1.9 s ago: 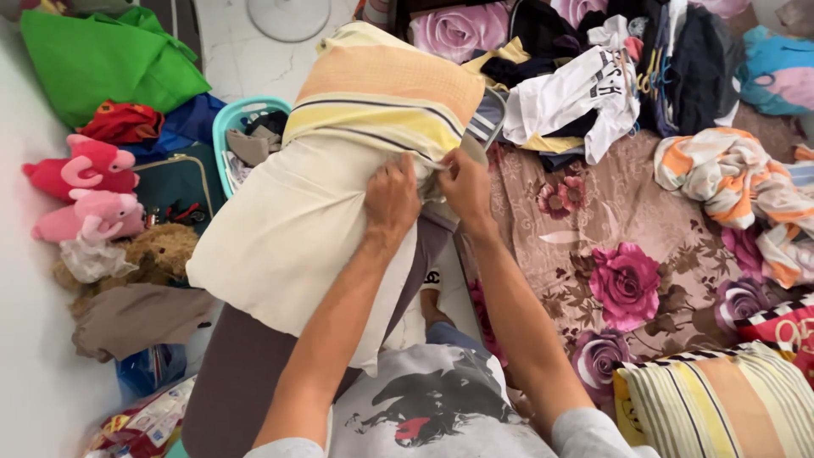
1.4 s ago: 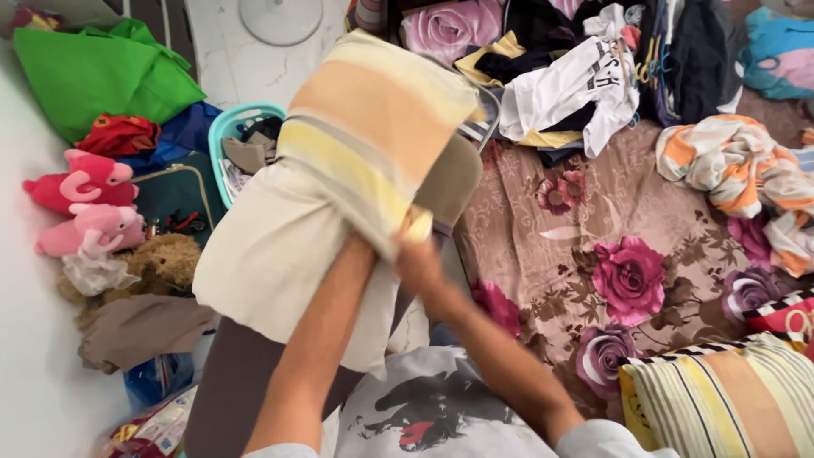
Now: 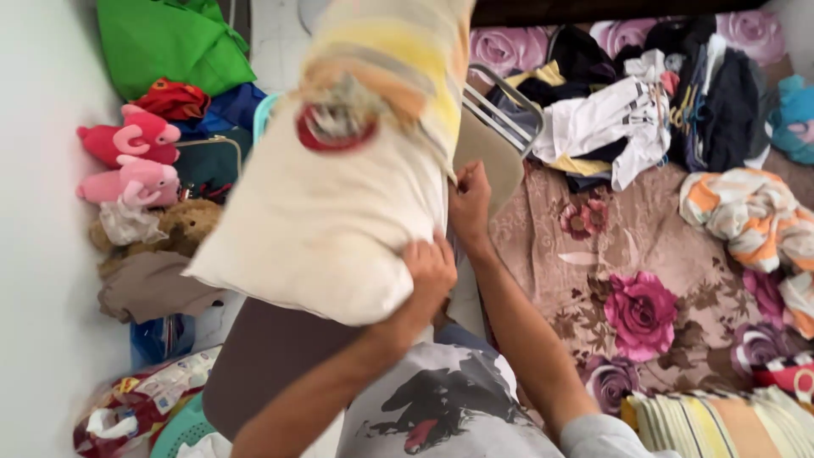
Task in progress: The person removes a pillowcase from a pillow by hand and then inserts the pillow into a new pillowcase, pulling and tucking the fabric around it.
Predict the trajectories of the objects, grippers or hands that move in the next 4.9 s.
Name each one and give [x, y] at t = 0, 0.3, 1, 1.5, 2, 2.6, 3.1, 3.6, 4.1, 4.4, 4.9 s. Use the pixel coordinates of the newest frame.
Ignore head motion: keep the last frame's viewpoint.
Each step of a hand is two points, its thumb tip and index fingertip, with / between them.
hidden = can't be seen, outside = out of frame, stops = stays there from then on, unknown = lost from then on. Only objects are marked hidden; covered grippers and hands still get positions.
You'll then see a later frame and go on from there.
cream-white pillow: [337, 204] [348, 216] [336, 217] [340, 238] [353, 255] [251, 183] [380, 223] [385, 211] [350, 193] [341, 198] [348, 201]
yellow and orange striped pillowcase: [388, 64] [418, 99] [409, 99] [426, 129] [424, 125] [339, 86] [465, 125] [444, 94] [433, 84] [435, 90] [432, 98]
left hand: [438, 253]/[437, 233] [424, 219]/[413, 193] [416, 171]/[412, 157] [439, 201]/[442, 187] [308, 247]/[292, 239] [307, 207]/[303, 188] [452, 308]/[449, 278] [300, 164]/[303, 167] [439, 236]/[428, 186] [424, 206]/[410, 163] [421, 197]/[419, 175]
right hand: [448, 174]/[457, 176] [471, 192]/[477, 187] [446, 173]/[446, 162] [414, 246]/[424, 235] [346, 164]/[334, 135] [342, 206]/[340, 176] [497, 226]/[481, 213] [471, 181]/[467, 169] [437, 176]/[437, 159] [469, 178]/[469, 176] [447, 222]/[444, 213]

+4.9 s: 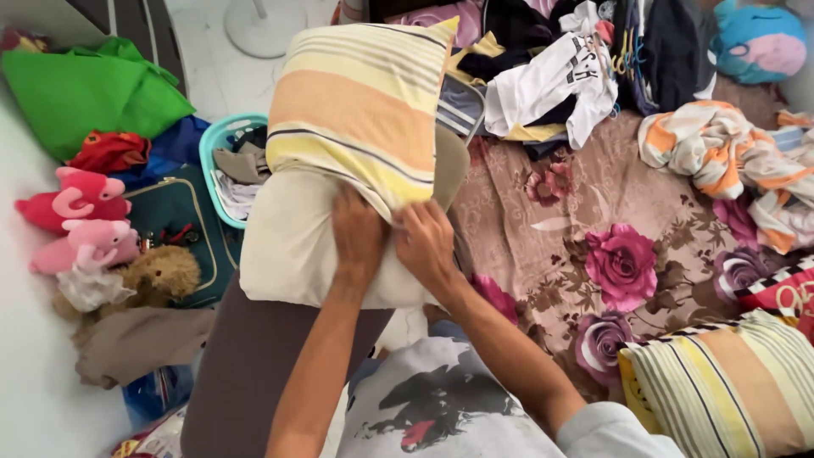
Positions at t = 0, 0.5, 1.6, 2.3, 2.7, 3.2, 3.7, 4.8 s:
cream-white pillow: [305, 229] [290, 248] [286, 223] [333, 195] [296, 223] [294, 236] [272, 255] [323, 265]
yellow and orange striped pillowcase: [362, 112] [367, 138] [349, 116] [352, 82] [331, 104] [315, 125] [320, 130] [397, 160]
left hand: [379, 209]/[371, 188] [375, 271]/[375, 244] [373, 210]/[364, 188] [286, 189]/[285, 177] [401, 253]/[400, 247] [393, 268]/[392, 251] [353, 205]/[346, 194] [424, 253]/[426, 240]
right hand: [406, 230]/[400, 221] [346, 262]/[342, 250] [393, 228]/[401, 233] [404, 188]/[404, 163] [421, 161]/[418, 156] [379, 172]/[378, 163] [395, 205]/[408, 216] [455, 240]/[463, 240]

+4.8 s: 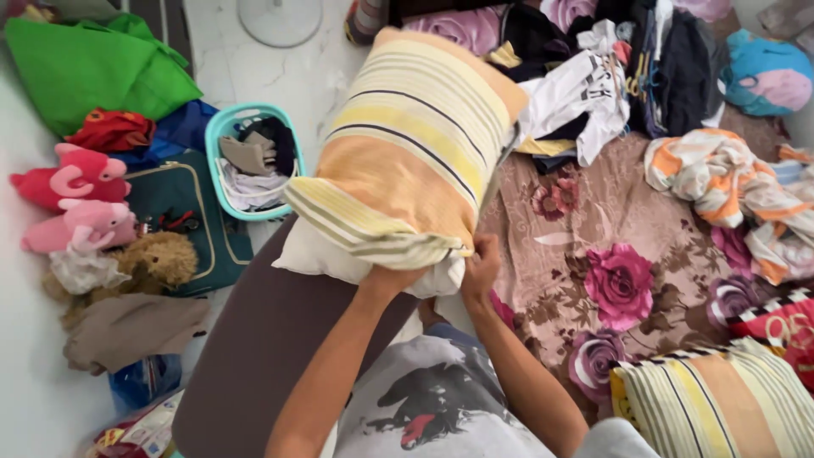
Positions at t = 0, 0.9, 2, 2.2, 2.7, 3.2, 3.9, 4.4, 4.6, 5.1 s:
cream-white pillow: [324, 254] [326, 254] [359, 201] [348, 183] [345, 191] [330, 168] [362, 187] [359, 175] [366, 186] [356, 209]
yellow and orange striped pillowcase: [407, 153] [384, 142] [396, 91] [397, 87] [401, 90] [402, 88] [400, 93] [402, 87] [396, 104] [373, 132]
left hand: [428, 249]/[430, 236] [298, 242]/[284, 243] [396, 270]/[427, 251] [401, 231]/[425, 210] [408, 217]/[409, 195] [402, 181]/[410, 157] [382, 229]/[324, 223] [370, 246]/[360, 242] [339, 240]/[338, 236] [294, 251]/[276, 238]
right hand: [460, 239]/[468, 239] [384, 255]/[369, 236] [451, 198]/[473, 182] [455, 180]/[458, 154] [453, 187]/[449, 166] [431, 215]/[445, 201] [419, 239]/[416, 218] [332, 278]/[293, 230] [312, 230]/[276, 211] [328, 253]/[310, 243]

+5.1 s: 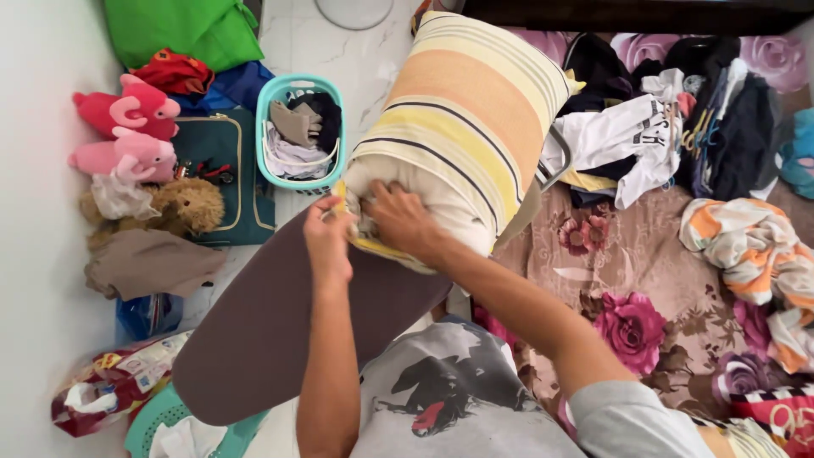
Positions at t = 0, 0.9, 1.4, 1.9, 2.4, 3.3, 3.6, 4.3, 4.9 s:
cream-white pillow: [420, 191] [390, 203] [429, 189] [442, 189] [416, 194] [364, 277] [380, 297] [322, 281] [298, 302]
yellow and orange striped pillowcase: [458, 121] [455, 126] [489, 120] [500, 118] [483, 139] [433, 192] [437, 205] [418, 204] [400, 224]
left hand: [352, 215]/[338, 199] [446, 250]/[456, 237] [459, 259]/[481, 230] [427, 233]/[407, 211] [373, 219]/[349, 179] [464, 195]/[441, 162] [461, 205]/[436, 172] [318, 294]/[280, 314] [283, 327]/[270, 333]
right hand: [382, 226]/[368, 212] [391, 290]/[380, 272] [455, 297]/[462, 282] [500, 209]/[524, 197] [496, 229]/[507, 234] [550, 158]/[573, 164] [571, 145]/[583, 149] [525, 132]/[522, 108] [384, 240]/[360, 230]

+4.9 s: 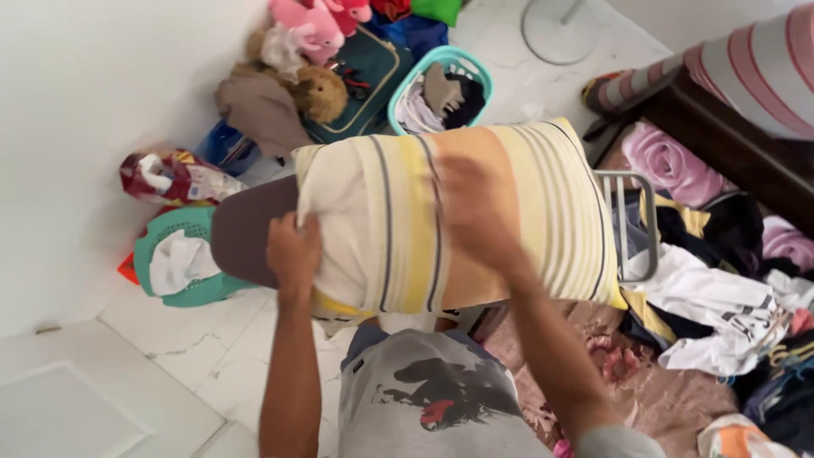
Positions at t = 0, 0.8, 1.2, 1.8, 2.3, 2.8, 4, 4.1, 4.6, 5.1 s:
cream-white pillow: [337, 210] [364, 259] [358, 255] [364, 266] [373, 278] [381, 231] [414, 239] [411, 239] [407, 244] [406, 243]
yellow and orange striped pillowcase: [458, 216] [464, 221] [465, 223] [462, 230] [484, 248] [485, 243] [514, 233] [510, 230] [504, 231] [503, 228]
left hand: [313, 218]/[299, 215] [311, 182]/[311, 184] [331, 187]/[315, 166] [349, 165]/[352, 158] [331, 294]/[329, 296] [353, 298]/[354, 310] [433, 325]/[428, 328] [432, 326]/[427, 329] [414, 318]/[415, 318] [406, 312]/[409, 313]
right hand: [444, 211]/[436, 187] [343, 227]/[331, 198] [340, 230]/[329, 207] [332, 227]/[327, 183] [362, 261]/[343, 230] [363, 315]/[343, 288] [428, 326]/[426, 323] [427, 323]/[426, 319] [426, 323]/[424, 319] [425, 316]/[422, 318]

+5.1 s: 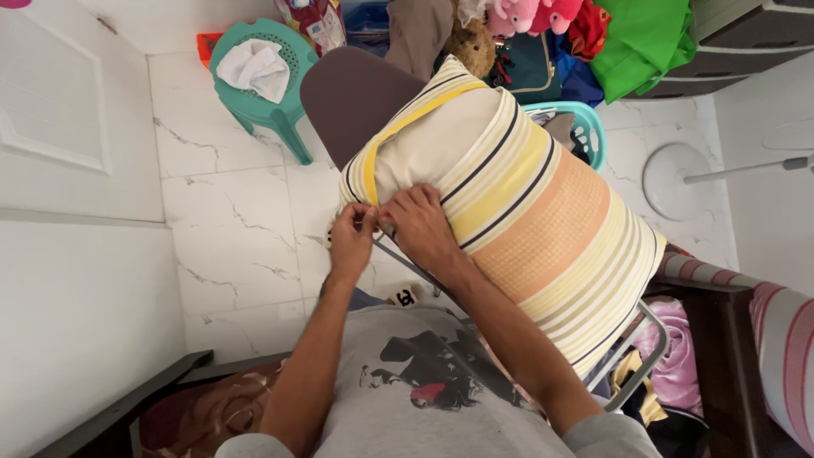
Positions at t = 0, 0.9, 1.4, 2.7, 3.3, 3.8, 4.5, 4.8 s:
cream-white pillow: [435, 144] [428, 121] [428, 122] [432, 124] [432, 124] [431, 126] [433, 122] [437, 121]
yellow and orange striped pillowcase: [511, 214] [502, 205] stops
left hand: [373, 209]/[374, 214] [374, 182]/[366, 185] [386, 202]/[381, 200] [382, 200]/[379, 197] [386, 202]/[382, 200] [381, 202]/[377, 201] [383, 197]/[379, 191] [375, 195]/[378, 193]
right hand: [391, 215]/[387, 213] [390, 192]/[390, 186] stops

